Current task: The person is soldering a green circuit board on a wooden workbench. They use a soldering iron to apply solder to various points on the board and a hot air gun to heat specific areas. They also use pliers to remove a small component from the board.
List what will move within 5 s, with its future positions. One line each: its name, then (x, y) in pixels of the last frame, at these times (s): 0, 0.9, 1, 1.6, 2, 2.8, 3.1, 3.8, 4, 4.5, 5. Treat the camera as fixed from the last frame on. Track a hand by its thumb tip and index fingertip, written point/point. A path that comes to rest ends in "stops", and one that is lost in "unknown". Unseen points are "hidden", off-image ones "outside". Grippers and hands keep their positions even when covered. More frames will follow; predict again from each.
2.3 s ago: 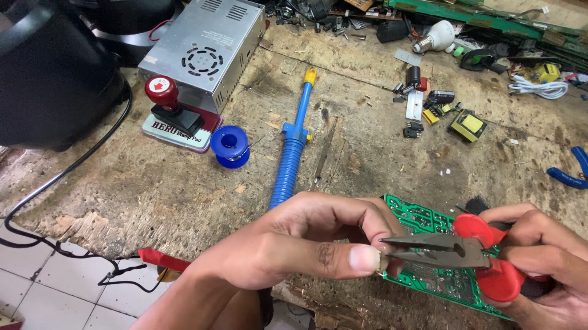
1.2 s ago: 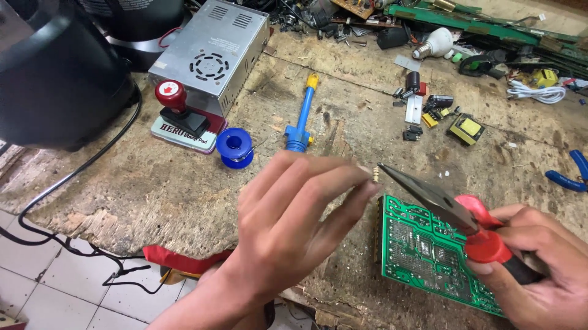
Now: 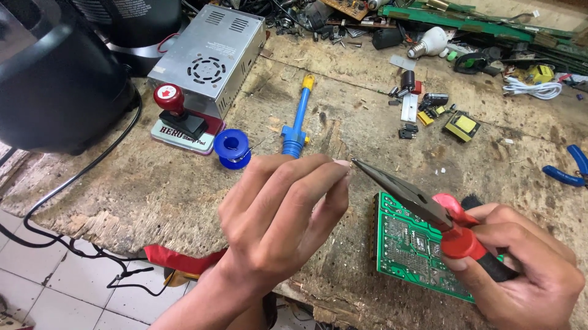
red-handled needle-nose pliers: (450, 225) (516, 182) (544, 171) outside outside outside (523, 201) (480, 239) (478, 237) (481, 242) (470, 257)
small beige resistor: (350, 164) (353, 157) (362, 156) hidden hidden hidden hidden hidden hidden hidden hidden
small beige resistor: hidden hidden hidden hidden hidden hidden (414, 158) (381, 197) (380, 199) (381, 199) (374, 208)
left hand: (344, 174)/(340, 170) (354, 165)/(351, 159) (361, 163)/(359, 156) (384, 109)/(384, 116) (398, 122)/(395, 125) (448, 159)/(441, 156) (411, 166)/(402, 155) (369, 197)/(370, 186) (366, 198)/(368, 186) (372, 200)/(370, 188) (365, 216)/(361, 196)
right hand: (448, 247)/(461, 244) (505, 203)/(530, 212) (531, 188)/(553, 204) outside outside (574, 182)/outside (522, 230)/(534, 222) (488, 276)/(494, 251) (483, 271)/(491, 253) (487, 281)/(493, 255) (496, 288)/(476, 276)

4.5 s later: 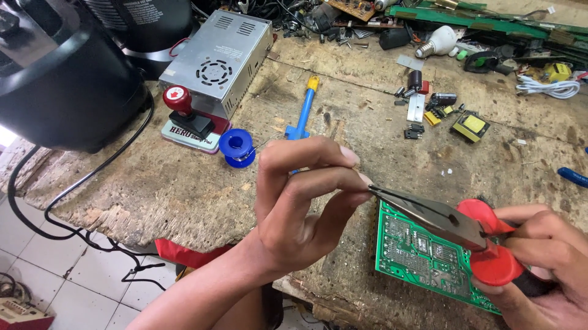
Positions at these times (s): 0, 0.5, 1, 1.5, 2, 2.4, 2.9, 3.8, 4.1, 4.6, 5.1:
red-handled needle-nose pliers: (481, 238) (468, 252) (470, 253) (465, 237) (451, 242) (452, 242) (458, 229) (495, 182) (575, 160) outside (559, 199)
small beige resistor: (369, 188) (361, 196) (360, 198) (328, 175) (336, 184) (341, 182) (358, 161) (343, 123) (360, 137) hidden hidden
left hand: (360, 189)/(359, 178) (352, 204)/(349, 185) (348, 195)/(350, 190) (317, 162)/(320, 168) (332, 168)/(328, 177) (337, 177)/(331, 176) (355, 165)/(348, 149) (334, 132)/(338, 129) (360, 145)/(355, 142) (395, 132)/(393, 133) (391, 132)/(405, 114)
right hand: (486, 278)/(493, 252) (492, 283)/(475, 273) (493, 283)/(479, 273) (486, 266)/(472, 258) (466, 270)/(455, 261) (469, 268)/(459, 263) (472, 254)/(474, 253) (503, 210)/(501, 211) (571, 181)/outside outside outside

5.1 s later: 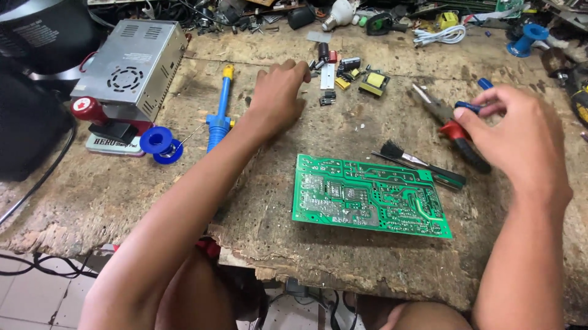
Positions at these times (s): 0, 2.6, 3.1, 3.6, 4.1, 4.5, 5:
green circuit board: (367, 195) hidden (354, 116) (349, 128) (347, 127) (336, 128) (334, 154)
left hand: (297, 100)/(304, 81) (292, 203)/(287, 166) (293, 203)/(326, 174) (298, 180)/(336, 167) (273, 164)/(319, 160) (241, 133)/(260, 123) (230, 134)/(211, 125)

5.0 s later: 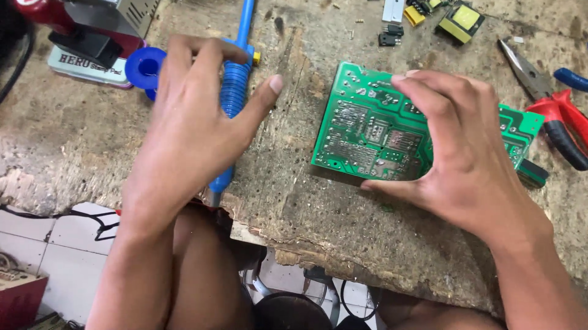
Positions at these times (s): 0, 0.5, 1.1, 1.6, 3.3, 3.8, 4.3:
green circuit board: (413, 130) (407, 141) (411, 148) stops
blue desoldering pump: (233, 92) (232, 91) (300, 325) outside (307, 46) (275, 55) (262, 57)
soldering iron: hidden hidden hidden hidden hidden (561, 150) (478, 175)
left hand: (274, 81)/(241, 61) (252, 101)/(216, 88) (275, 307)/(261, 322) outside (281, 46)/(345, 87) (248, 4)/(320, 64) (244, 16)/(313, 48)
right hand: (363, 194)/(398, 79) (372, 211)/(389, 95) outside/(512, 271) outside unknown

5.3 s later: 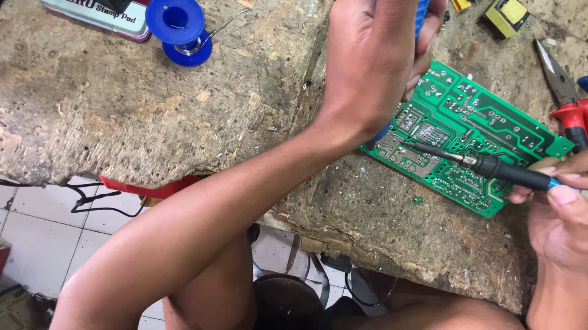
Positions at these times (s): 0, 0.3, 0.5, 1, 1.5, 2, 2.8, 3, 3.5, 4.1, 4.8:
blue desoldering pump: (420, 23) (419, 22) (416, 21) (414, 26) (412, 29) (412, 30) (412, 33) (412, 33) (375, 135) stops
soldering iron: (514, 174) (515, 175) (516, 175) (519, 184) (530, 183) stops
left hand: outside/(437, 23) outside/(425, 28) outside/(411, 30) outside/(402, 33) outside/(387, 43) outside/(387, 41) outside/(395, 48) outside/(393, 45) outside/(398, 53) outside/(392, 48) (413, 9)/(401, 53)
right hand: (558, 194)/(557, 179) (558, 193)/(558, 181) (559, 194)/(553, 182) (563, 208)/(563, 192) (571, 203)/(551, 196) (569, 202)/(553, 191) (570, 200)/(564, 188) (569, 200)/(551, 197) (568, 203)/(548, 197) (572, 203)/(554, 193) (569, 203)/(559, 192)

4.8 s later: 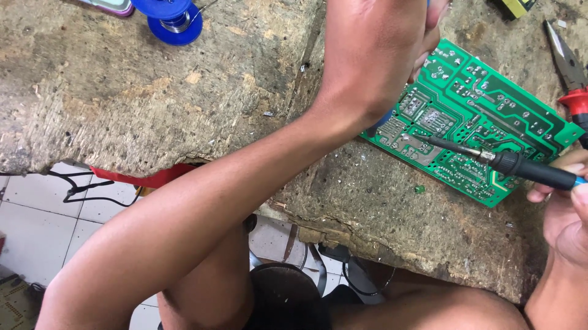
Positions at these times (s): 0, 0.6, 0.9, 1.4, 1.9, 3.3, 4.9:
blue desoldering pump: (382, 119) (384, 118) (382, 118) (381, 118) (421, 33) (571, 33) hidden
soldering iron: (533, 171) (532, 171) (531, 171) (531, 170) (530, 170) (545, 173) outside
left hand: outside/(412, 23) outside/(418, 26) outside/(419, 27) outside/(416, 26) outside/(427, 22) unknown
right hand: (576, 191)/(565, 179) (575, 193)/(570, 178) (576, 191)/(564, 187) (577, 189)/(566, 184) (581, 187)/(577, 180) outside outside

